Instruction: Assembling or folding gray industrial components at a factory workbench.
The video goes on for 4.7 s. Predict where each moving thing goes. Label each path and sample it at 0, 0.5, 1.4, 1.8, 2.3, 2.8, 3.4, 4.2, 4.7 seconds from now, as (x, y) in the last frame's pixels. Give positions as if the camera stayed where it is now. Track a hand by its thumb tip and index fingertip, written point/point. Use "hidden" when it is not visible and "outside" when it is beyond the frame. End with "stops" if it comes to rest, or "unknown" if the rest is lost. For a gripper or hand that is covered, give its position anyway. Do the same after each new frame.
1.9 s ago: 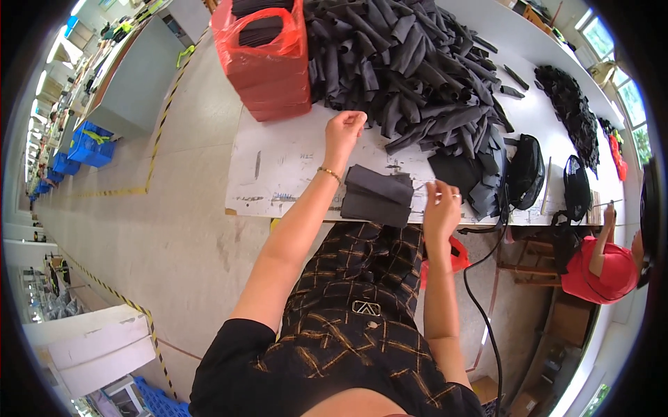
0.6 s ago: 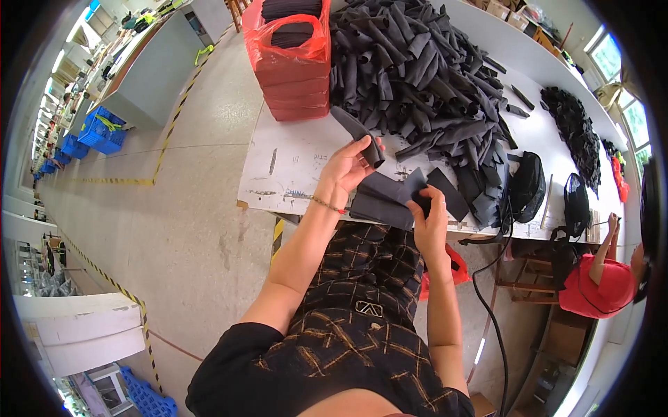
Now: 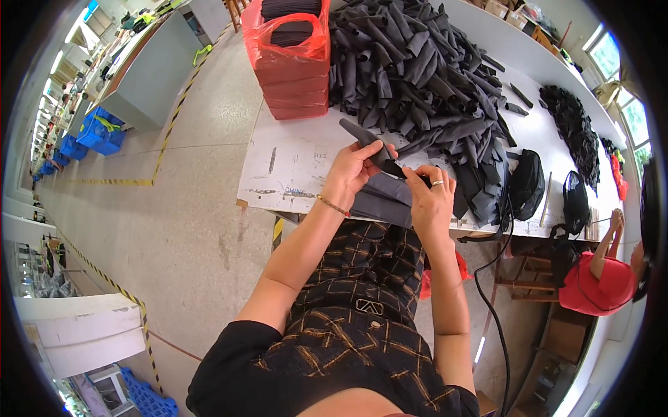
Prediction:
gray fabric sleeve: (365, 141) (366, 145) (359, 149) (367, 157) (369, 157) (362, 158) (379, 162) (378, 169) (386, 174)
left hand: (378, 141)/(381, 143) (394, 154)/(380, 141) (389, 157)/(403, 157) (371, 144)/(388, 144) (374, 147)/(392, 147) (362, 145)/(383, 142) (362, 144)/(369, 141) (351, 143)/(358, 143) (355, 144)/(364, 141)
right hand: (413, 187)/(409, 169) (412, 180)/(408, 164) (393, 192)/(397, 184) (398, 195)/(404, 192) (400, 191)/(405, 186) (389, 188)/(396, 184) (421, 167)/(417, 174) (399, 191)/(396, 199) (412, 188)/(416, 188)

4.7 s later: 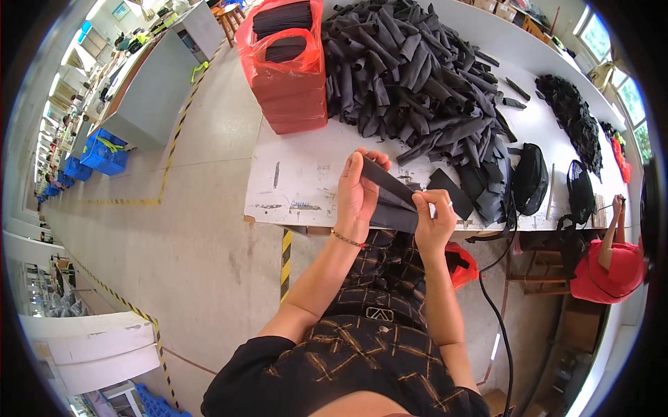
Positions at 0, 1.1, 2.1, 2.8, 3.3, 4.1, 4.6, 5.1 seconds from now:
gray fabric sleeve: (388, 182) (392, 183) (389, 187) (393, 200) stops
gray fabric sleeve: hidden hidden hidden (397, 133) (397, 144) (370, 157) (374, 162) (382, 166)
flat black insert strip: (452, 194) (452, 194) (452, 194) (440, 186) (459, 183) (408, 183) (415, 182) (409, 204)
left hand: (356, 155)/(364, 151) (363, 168)/(364, 172) (367, 169)/(370, 163) (400, 145)/(398, 143) (400, 154)/(397, 153) (384, 158)/(380, 156) (394, 168)/(382, 155) (406, 172)/(415, 171)
right hand: (415, 195)/(419, 193) (421, 198)/(417, 196) (414, 198)/(417, 194) (443, 200)/(451, 187) (459, 194)/(461, 183) (416, 195)/(418, 181) (412, 192)/(417, 173) (402, 207)/(411, 192)

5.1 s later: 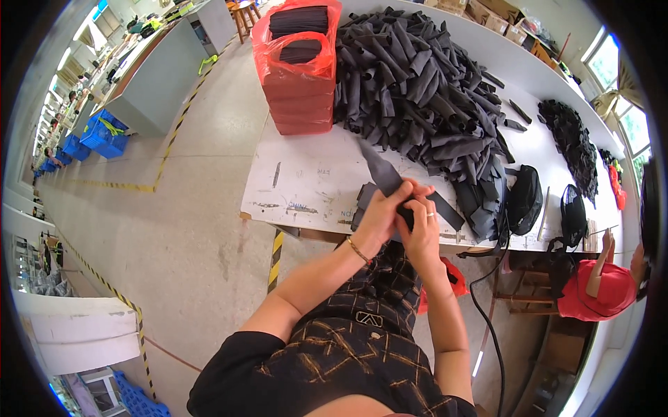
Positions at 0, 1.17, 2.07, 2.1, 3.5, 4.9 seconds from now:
gray fabric sleeve: (384, 175) (374, 179) (393, 191) (393, 191) (395, 190) (388, 198)
left hand: (407, 183)/(416, 184) (391, 173)/(404, 172) (365, 174)/(373, 170) (365, 174)/(373, 170) (371, 172)/(379, 171) (382, 201)/(384, 209)
right hand: (400, 217)/(410, 203) (408, 212)/(409, 206) (418, 217)/(425, 213) (419, 217)/(425, 214) (433, 208)/(432, 202) (409, 218)/(410, 214)

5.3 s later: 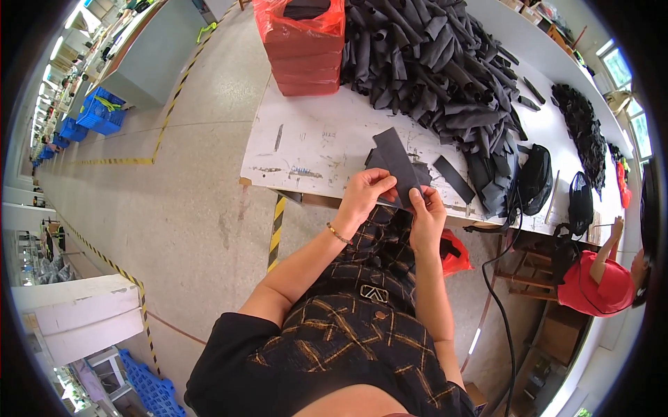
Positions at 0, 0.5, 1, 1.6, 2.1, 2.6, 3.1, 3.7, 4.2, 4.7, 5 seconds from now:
gray fabric sleeve: (398, 165) (399, 169) (396, 180) (406, 174) stops
gray fabric sleeve: hidden hidden hidden hidden (352, 57) (388, 118) (382, 121) (383, 123) (388, 127) stops
flat black insert strip: (454, 179) (454, 179) (454, 179) (454, 179) (445, 169) (463, 145) (464, 159) (462, 166) (456, 150) (452, 157) (458, 158)
left hand: (395, 177)/(395, 181) (393, 173)/(393, 180) (373, 177)/(370, 182) (366, 131)/(355, 127) (360, 70)/(353, 74) (391, 117)/(394, 118) (390, 126)/(397, 121) (386, 127)/(394, 114) (392, 138)/(402, 119) (402, 129)/(399, 118) (406, 127)/(402, 119)
right hand: (415, 190)/(416, 189) (416, 190)/(417, 190) (416, 197)/(422, 192) (435, 177)/(441, 174) (446, 191)/(448, 186) (431, 173)/(441, 157) (432, 171)/(446, 151) (431, 182)/(443, 162) (444, 169)/(449, 157) stops

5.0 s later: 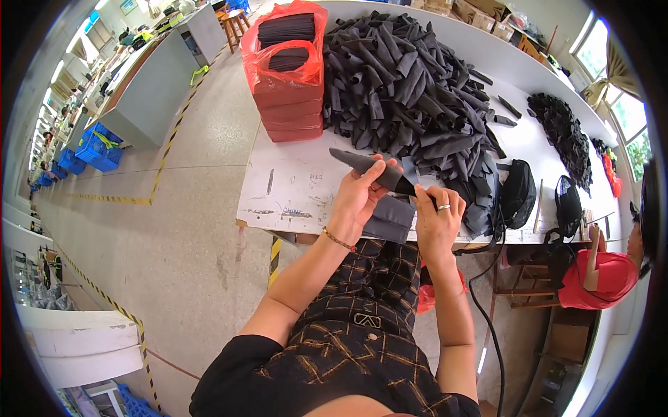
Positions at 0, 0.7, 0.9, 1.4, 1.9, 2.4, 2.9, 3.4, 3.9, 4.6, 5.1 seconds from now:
gray fabric sleeve: (366, 168) (365, 182) (350, 175) (358, 181) (357, 185) (355, 185) (363, 191) (359, 186) (365, 195) (378, 193) (386, 209)
flat black insert strip: (407, 188) (400, 207) (392, 202) (394, 200) hidden hidden hidden hidden hidden hidden hidden
left hand: (382, 165)/(379, 158) (393, 182)/(406, 183) (375, 173)/(390, 171) (382, 179)/(396, 177) (359, 172)/(377, 166) (352, 168)/(371, 162) (345, 176)/(351, 170) (331, 163)/(336, 158) (333, 166)/(341, 162) (349, 181)/(350, 183) (358, 183)/(347, 182)
right hand: (417, 201)/(419, 185) (398, 220)/(402, 206) (399, 221)/(404, 212) (399, 212)/(399, 208) (392, 215)/(393, 211) (390, 216)/(390, 210) (402, 200)/(405, 192) (389, 200)/(392, 195) (386, 215)/(389, 204) (412, 206)/(409, 203) (433, 213)/(435, 211)

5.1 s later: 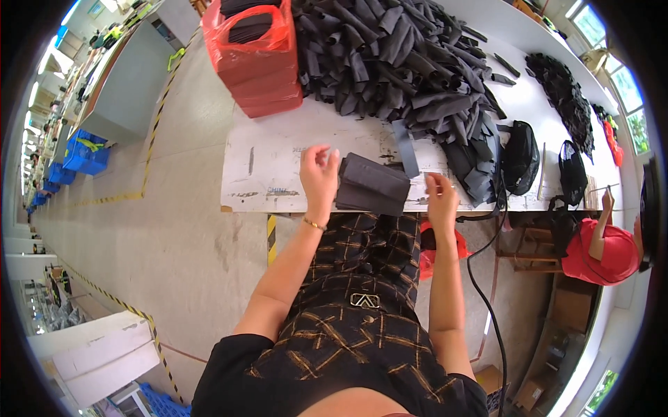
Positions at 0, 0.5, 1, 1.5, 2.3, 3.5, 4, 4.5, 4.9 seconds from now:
gray fabric sleeve: hidden hidden (384, 86) (367, 115) (348, 132) (328, 140) (324, 143) (341, 149) (340, 149)
flat black insert strip: (405, 148) (419, 138) (440, 159) (444, 165) (418, 177) (356, 199) (345, 191) (352, 194) hidden
left hand: (342, 152)/(331, 152) (404, 136)/(397, 138) (398, 96)/(379, 94) (358, 123)/(371, 122) (345, 132)/(357, 130) (362, 137)/(373, 131) (351, 139)/(371, 138) (344, 133)/(360, 124) (352, 138)/(367, 131)
right hand: (428, 179)/(430, 177) (408, 158)/(420, 146) (420, 178)/(432, 160) (398, 170)/(411, 153) (411, 182)/(425, 155) (375, 182)/(384, 153) (382, 193)/(388, 178) (388, 187)/(391, 180) (384, 181)/(385, 175)

